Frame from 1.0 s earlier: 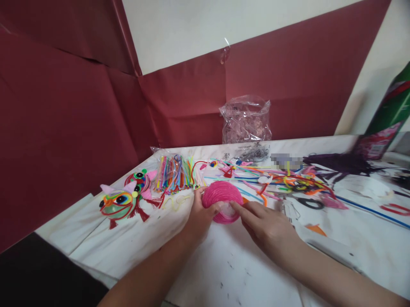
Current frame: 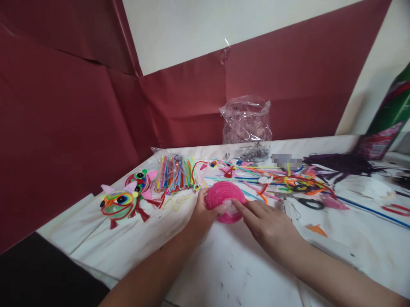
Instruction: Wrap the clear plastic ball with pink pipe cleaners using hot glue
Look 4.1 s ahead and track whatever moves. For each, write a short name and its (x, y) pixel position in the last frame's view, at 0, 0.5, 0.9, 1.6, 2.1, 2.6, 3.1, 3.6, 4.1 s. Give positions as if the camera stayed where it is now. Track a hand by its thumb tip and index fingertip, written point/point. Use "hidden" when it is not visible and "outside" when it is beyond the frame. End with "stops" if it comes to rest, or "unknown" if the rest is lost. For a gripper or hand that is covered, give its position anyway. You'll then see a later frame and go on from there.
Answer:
pink-wrapped plastic ball: (225, 202) (226, 204) (228, 206) (225, 202) (227, 204) (223, 201) (231, 207) (240, 199) (239, 202)
light pink pipe cleaner: hidden hidden hidden (245, 190) (248, 185) (244, 179) (263, 198) (269, 184) (270, 191)
left hand: (226, 202)/(213, 190) (229, 210)/(214, 191) (229, 207)/(217, 193) (221, 198)/(214, 191) (221, 196)/(221, 192) (216, 192)/(220, 189) (224, 201)/(222, 194) (197, 186)/(195, 197) (198, 188)/(195, 195)
right hand: (252, 213)/(235, 204) (252, 205)/(239, 203) (249, 205)/(238, 202) (235, 209)/(235, 195) (238, 199)/(235, 192) (239, 200)/(238, 196) (229, 221)/(234, 186) (236, 207)/(246, 182) (235, 209)/(245, 185)

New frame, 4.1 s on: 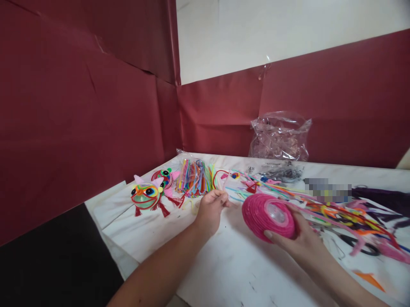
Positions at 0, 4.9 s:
pink-wrapped plastic ball: (269, 218) (251, 216)
light pink pipe cleaner: (311, 214) (279, 206)
left hand: (229, 193)/(224, 200) (258, 221)/(238, 201)
right hand: (266, 224)/(277, 202) (314, 275)/(307, 275)

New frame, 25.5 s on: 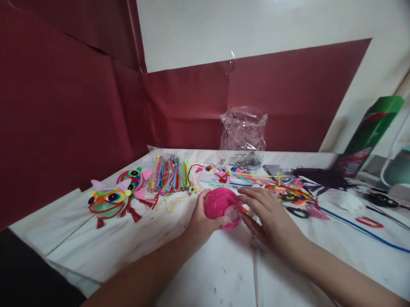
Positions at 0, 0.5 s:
right hand: (245, 210)/(237, 204) (241, 212)/(243, 220)

